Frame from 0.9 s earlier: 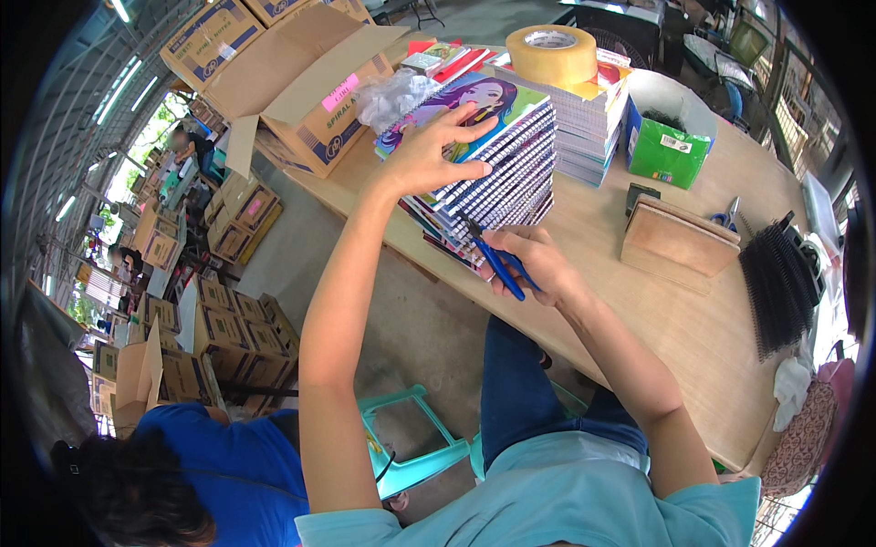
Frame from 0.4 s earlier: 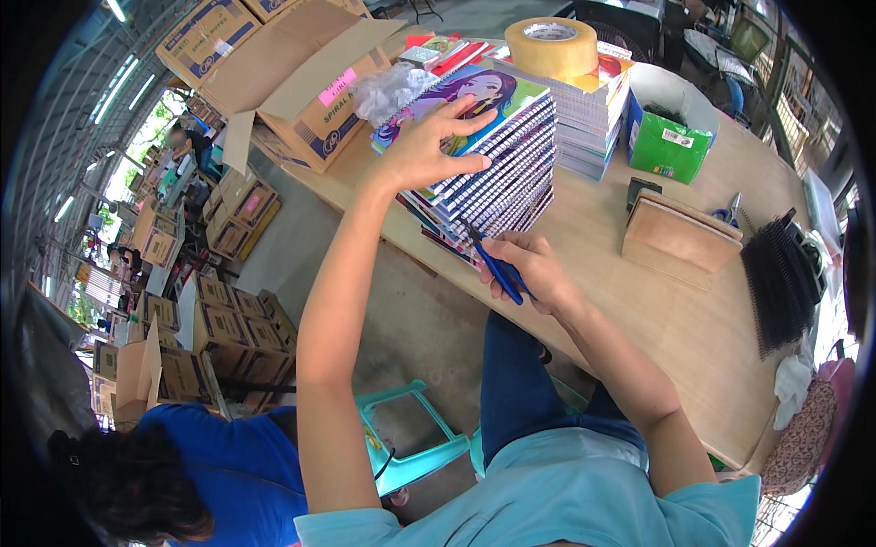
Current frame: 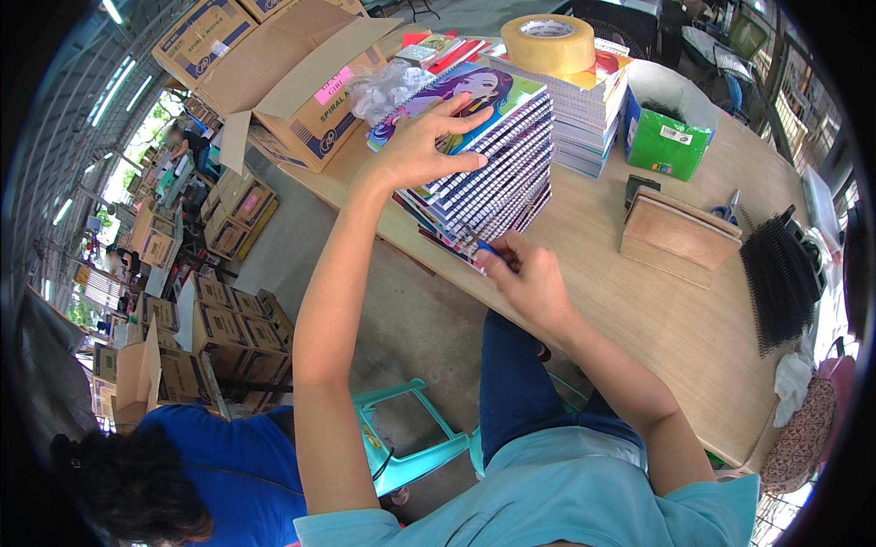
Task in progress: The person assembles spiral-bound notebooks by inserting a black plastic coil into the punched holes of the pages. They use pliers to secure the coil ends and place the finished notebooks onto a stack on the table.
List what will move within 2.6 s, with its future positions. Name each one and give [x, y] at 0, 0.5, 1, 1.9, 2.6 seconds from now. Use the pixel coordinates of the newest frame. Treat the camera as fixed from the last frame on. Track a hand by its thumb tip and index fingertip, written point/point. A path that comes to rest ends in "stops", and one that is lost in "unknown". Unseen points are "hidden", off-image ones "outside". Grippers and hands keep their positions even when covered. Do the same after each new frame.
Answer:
blue-handled pliers: [489, 250] [487, 271] [491, 270] [484, 267] [504, 277]
right hand: [482, 264]/[492, 249] [477, 263]/[485, 259] [487, 258]/[489, 258] [480, 278]/[491, 261] [494, 276]/[503, 268]

